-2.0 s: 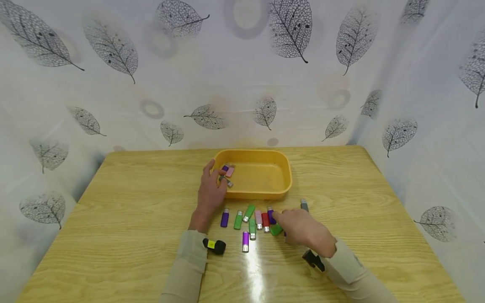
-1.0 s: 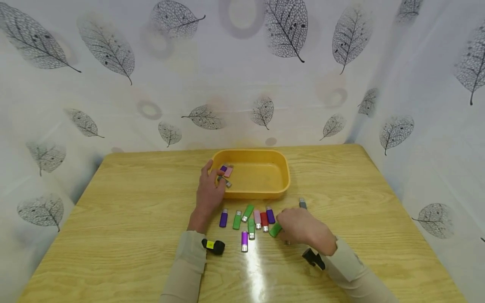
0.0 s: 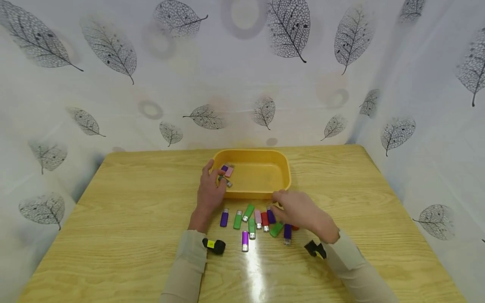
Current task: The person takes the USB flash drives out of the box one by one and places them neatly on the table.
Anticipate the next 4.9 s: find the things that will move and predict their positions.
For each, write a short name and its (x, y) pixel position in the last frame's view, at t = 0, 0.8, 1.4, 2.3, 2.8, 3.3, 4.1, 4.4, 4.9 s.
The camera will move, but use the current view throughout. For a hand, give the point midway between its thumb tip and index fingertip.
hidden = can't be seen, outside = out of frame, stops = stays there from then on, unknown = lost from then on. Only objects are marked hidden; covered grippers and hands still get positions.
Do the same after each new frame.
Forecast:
right hand: (272, 208) (267, 195) (252, 178) (247, 181) (246, 182) (245, 183) (243, 183) (240, 183) (238, 187)

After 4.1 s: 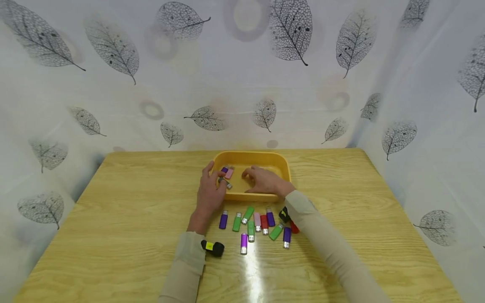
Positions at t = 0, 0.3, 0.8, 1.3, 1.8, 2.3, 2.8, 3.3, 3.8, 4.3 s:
right hand: (243, 185) (240, 184) (238, 188) (238, 188) (233, 183) (231, 182) (231, 184) (230, 183) (239, 183) (244, 181)

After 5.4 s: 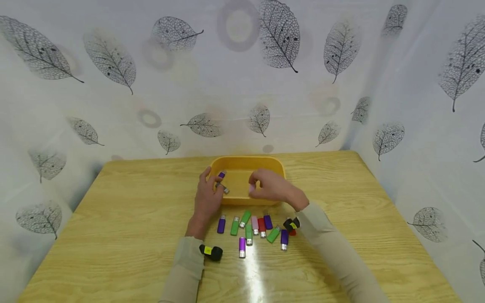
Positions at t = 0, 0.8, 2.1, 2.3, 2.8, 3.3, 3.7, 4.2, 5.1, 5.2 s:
pink USB flash drive: (252, 188) (239, 220) (229, 251) stops
right hand: (250, 190) (236, 225) (227, 256) (227, 256) (227, 255) (227, 256) (226, 239) (229, 233) stops

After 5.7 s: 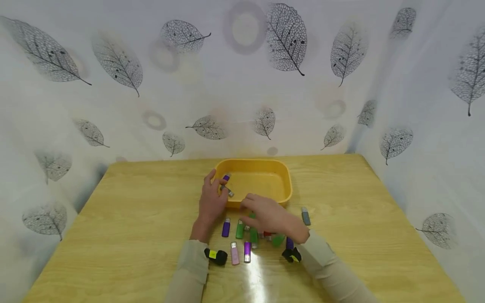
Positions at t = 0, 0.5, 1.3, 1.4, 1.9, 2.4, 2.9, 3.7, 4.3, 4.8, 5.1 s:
right hand: (240, 216) (233, 185) (223, 190) (224, 189) (222, 188) (226, 188) (230, 188) (230, 194) (229, 191) stops

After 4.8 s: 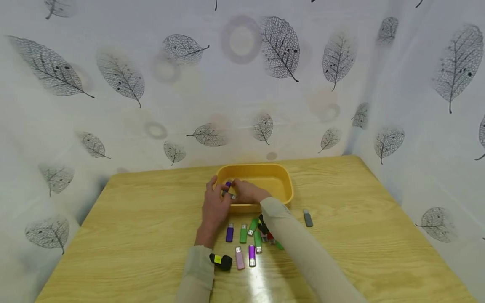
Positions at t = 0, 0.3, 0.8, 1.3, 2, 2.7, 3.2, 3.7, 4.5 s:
grey USB flash drive: (230, 196) (230, 195) (230, 194) (231, 195) (235, 193) (237, 194) (240, 193) (254, 197) (267, 249)
purple USB flash drive: (228, 184) (227, 185) (229, 184) (229, 184) hidden hidden hidden (244, 184) (244, 184)
right hand: (229, 195) (228, 194) (231, 195) (232, 197) (235, 198) (235, 195) (237, 196) (250, 202) (265, 252)

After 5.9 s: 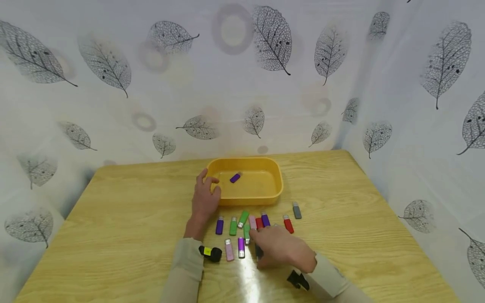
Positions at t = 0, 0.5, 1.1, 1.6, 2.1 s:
right hand: (255, 255) (256, 248) (257, 201) (260, 200) (262, 199)

